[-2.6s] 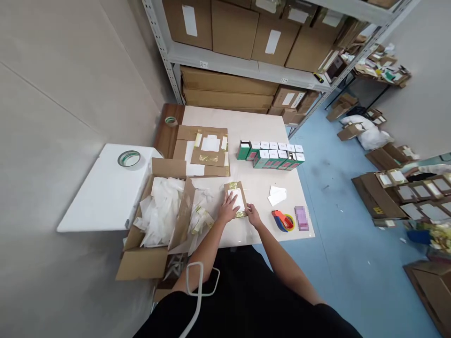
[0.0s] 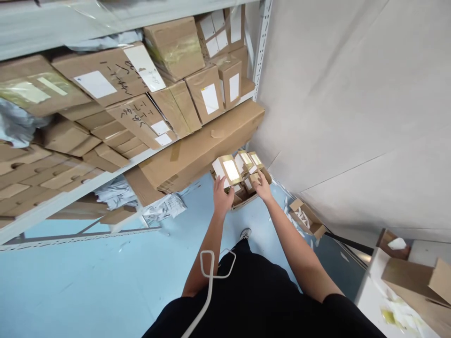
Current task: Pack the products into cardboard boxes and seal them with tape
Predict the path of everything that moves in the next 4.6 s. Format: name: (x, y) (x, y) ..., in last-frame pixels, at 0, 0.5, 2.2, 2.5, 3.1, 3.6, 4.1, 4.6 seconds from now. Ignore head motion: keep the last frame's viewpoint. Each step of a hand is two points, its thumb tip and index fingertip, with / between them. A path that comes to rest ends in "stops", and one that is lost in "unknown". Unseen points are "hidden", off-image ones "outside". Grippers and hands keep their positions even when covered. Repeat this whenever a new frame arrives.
left hand: (232, 187)/(226, 176) (252, 191)/(252, 180) outside outside outside outside outside outside
right hand: (252, 181)/(256, 170) (268, 192)/(271, 182) outside unknown

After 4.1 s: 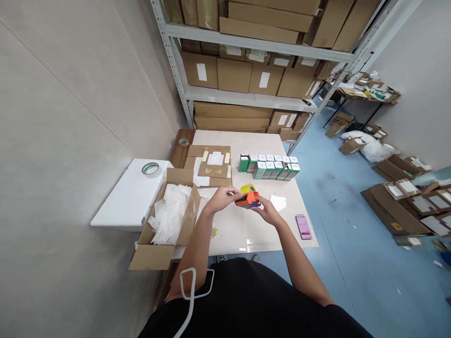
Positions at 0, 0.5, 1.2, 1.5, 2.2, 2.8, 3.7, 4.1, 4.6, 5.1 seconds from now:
orange and blue tape dispenser: (248, 198) (240, 196) (230, 199) (228, 202) (226, 206) (214, 187) (126, 209) (125, 203) stops
left hand: (243, 194)/(243, 197) (235, 197)/(235, 196) (222, 187)/(227, 192) (220, 190)/(222, 194) (207, 182)/(211, 184) (191, 199)/(172, 184) (85, 260)/(62, 256) (133, 218)/(125, 209) (221, 184)/(221, 175) (256, 183)/(257, 175)
right hand: (251, 207)/(250, 199) (245, 207)/(244, 201) (237, 208)/(237, 201) (232, 204)/(234, 204) (229, 209)/(231, 209) (214, 192)/(217, 191) (126, 219)/(121, 208) (154, 208)/(148, 195) (237, 189)/(238, 179) (263, 180)/(264, 171)

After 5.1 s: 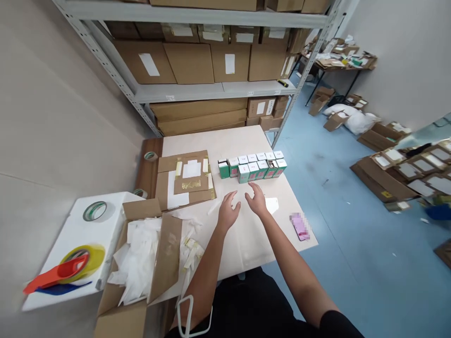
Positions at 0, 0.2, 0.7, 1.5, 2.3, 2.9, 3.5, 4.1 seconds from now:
green and white product box: (243, 174) (243, 174) (243, 173) (240, 199) (227, 226) (234, 231) (228, 231) (229, 232)
left hand: (239, 202)/(238, 190) (242, 192)/(241, 184) (246, 184)/(242, 171) (245, 209)/(238, 197) (224, 232)/(223, 217) (235, 242)/(228, 223) (226, 221)/(219, 217) (222, 226)/(226, 222)
right hand: (247, 193)/(247, 182) (247, 184)/(248, 172) (254, 186)/(253, 172) (245, 205)/(241, 195) (238, 240)/(233, 222) (239, 242)/(237, 220) (238, 244)/(235, 222) (231, 234)/(234, 220)

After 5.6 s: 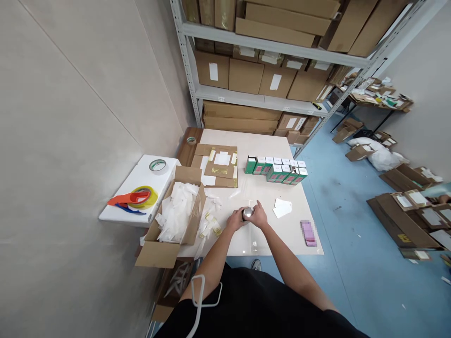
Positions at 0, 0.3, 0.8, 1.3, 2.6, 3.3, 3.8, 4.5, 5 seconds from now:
light blue tumbler with metal top: (247, 213) (259, 196) (279, 194) (272, 197) (253, 189) (238, 188) (244, 197) (247, 208) (248, 210)
left hand: (246, 223)/(244, 207) (247, 224)/(242, 206) (270, 192)/(260, 175) (280, 191)/(256, 169) (262, 187)/(229, 156) (242, 182)/(223, 157) (244, 195)/(243, 173) (245, 210)/(249, 197) (245, 214)/(250, 202)
right hand: (246, 215)/(251, 209) (262, 191)/(266, 185) (284, 178)/(278, 176) (285, 214)/(275, 186) (251, 209)/(266, 178) (236, 210)/(251, 178) (244, 214)/(253, 184) (255, 222)/(249, 211) (255, 223)/(248, 211)

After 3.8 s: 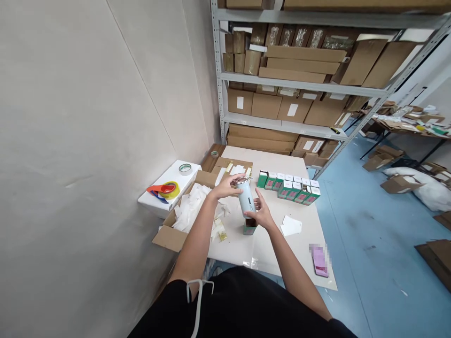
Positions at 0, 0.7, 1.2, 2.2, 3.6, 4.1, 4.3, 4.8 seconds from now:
green and white product box: (249, 226) (250, 225) (250, 225) (248, 222) (246, 219) (243, 207) stops
light blue tumbler with metal top: (246, 198) (251, 212) (251, 215) hidden hidden hidden hidden hidden
left hand: (243, 193)/(246, 176) (247, 214)/(253, 203) (247, 218)/(254, 208) (251, 222)/(246, 214) (243, 223)/(247, 213) (233, 212)/(236, 200) (222, 204)/(223, 193) (152, 198)/(150, 190)
right hand: (244, 213)/(256, 188) (257, 231)/(254, 220) (257, 231)/(253, 220) (251, 234)/(252, 218) (251, 230)/(250, 216) (247, 219)/(248, 210) (235, 215)/(235, 204) (162, 199)/(164, 191)

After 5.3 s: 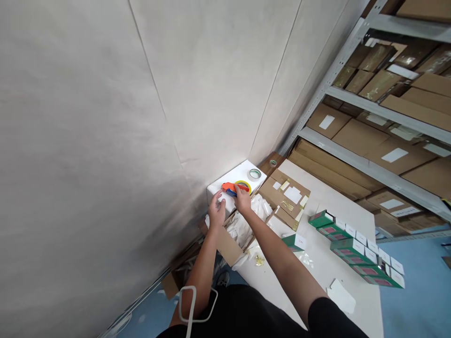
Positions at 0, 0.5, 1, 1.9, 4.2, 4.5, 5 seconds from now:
orange and blue tape dispenser: (236, 189) (268, 197) (337, 265) outside hidden hidden outside
small flattened cardboard box with labels: (291, 197) (291, 197) (291, 197) (291, 197) (309, 187) (323, 189) (340, 247)
left hand: (223, 198)/(222, 191) (239, 196)/(235, 188) (315, 229)/(310, 217) (362, 285)/(351, 272) (309, 188)/(306, 188) (319, 196)/(316, 192) (327, 252)/(316, 239)
right hand: (235, 197)/(234, 184) (264, 206)/(267, 194) (326, 269)/(328, 258) outside/(346, 333) (309, 198)/(301, 199) (328, 207)/(323, 206) (363, 282)/(363, 282)

